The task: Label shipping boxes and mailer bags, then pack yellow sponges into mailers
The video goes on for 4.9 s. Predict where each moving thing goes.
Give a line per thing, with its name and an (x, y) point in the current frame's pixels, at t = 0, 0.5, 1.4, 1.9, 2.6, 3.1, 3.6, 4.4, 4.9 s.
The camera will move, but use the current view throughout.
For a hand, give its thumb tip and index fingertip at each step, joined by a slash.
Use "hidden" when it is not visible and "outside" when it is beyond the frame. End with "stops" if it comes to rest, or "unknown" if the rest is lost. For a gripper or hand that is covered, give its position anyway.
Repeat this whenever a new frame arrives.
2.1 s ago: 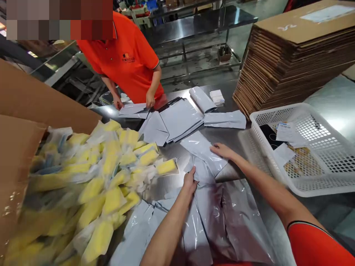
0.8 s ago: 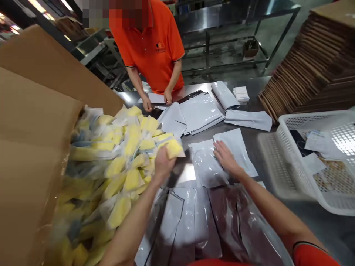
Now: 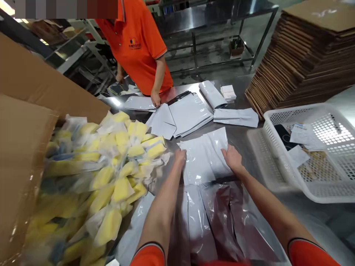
grey filled mailer bag: (216, 154) (196, 169) (191, 167) stops
grey filled mailer bag: (236, 117) (236, 117) (208, 139) (215, 175) (218, 162) (213, 161) stops
grey filled mailer bag: hidden hidden (187, 134) (187, 134) (187, 134) (185, 135) (207, 142) (238, 153) (238, 153)
right hand: (224, 149)/(227, 149) (204, 164)/(208, 161) (214, 151)/(216, 145) (222, 165)/(221, 164) (204, 160)/(204, 149) (189, 133)/(192, 132) unknown

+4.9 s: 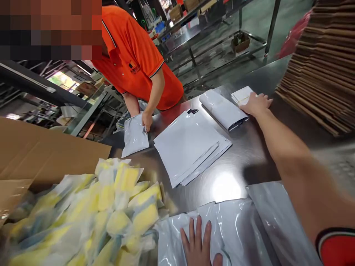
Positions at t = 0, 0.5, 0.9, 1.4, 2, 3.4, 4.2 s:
stack of white shipping labels: (243, 97) (284, 131) hidden hidden hidden hidden hidden
left hand: (213, 246)/(207, 224) (212, 243)/(210, 220) outside unknown
right hand: (240, 108)/(253, 96) (289, 132)/(279, 133) unknown

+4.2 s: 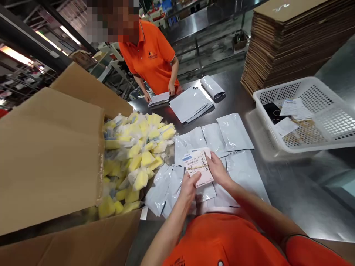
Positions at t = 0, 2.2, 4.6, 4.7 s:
stack of white shipping labels: (197, 168) (214, 168) hidden (254, 174)
left hand: (199, 173)/(198, 165) (217, 171)/(213, 164) unknown

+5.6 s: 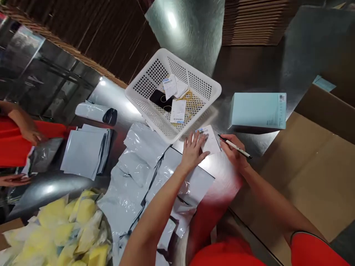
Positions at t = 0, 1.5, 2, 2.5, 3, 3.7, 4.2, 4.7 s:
stack of white shipping labels: (209, 140) (206, 140) (206, 140) (206, 140) (205, 140) (203, 140) (192, 184) (142, 243)
black and white pen: (235, 146) (217, 161) (216, 159) (219, 160) (218, 160) (209, 152) (213, 170) (188, 158)
left hand: (209, 153)/(204, 136) (209, 158)/(209, 142) stops
right hand: (222, 143)/(221, 138) (209, 155)/(210, 157) (210, 154)/(211, 155) (213, 154)/(213, 156) (212, 154)/(212, 156) (208, 142)/(210, 134) (205, 149)/(202, 141) unknown

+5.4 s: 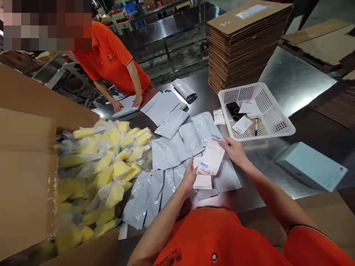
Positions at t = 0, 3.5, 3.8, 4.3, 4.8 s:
stack of white shipping labels: (205, 170) (200, 165) (194, 159) (167, 211) outside
white barcode shipping label: (242, 125) (258, 95) hidden hidden hidden
left hand: (202, 165)/(199, 158) (196, 156)/(198, 164) (190, 155)/(191, 162) (161, 214)/(154, 194) outside/(163, 265)
right hand: (219, 143)/(222, 148) (258, 99)/(264, 94) (212, 120)/(211, 117) (166, 178)/(175, 178) outside

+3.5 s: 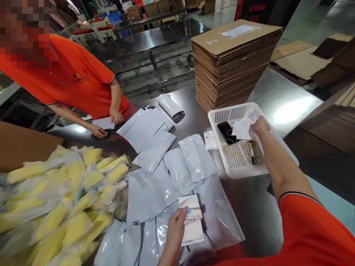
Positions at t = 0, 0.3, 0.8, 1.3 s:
stack of white shipping labels: (191, 219) (183, 213) outside outside
left hand: (185, 206)/(188, 214) (177, 208)/(180, 216) outside outside
right hand: (253, 122)/(259, 116) (204, 157)/(203, 151) outside outside

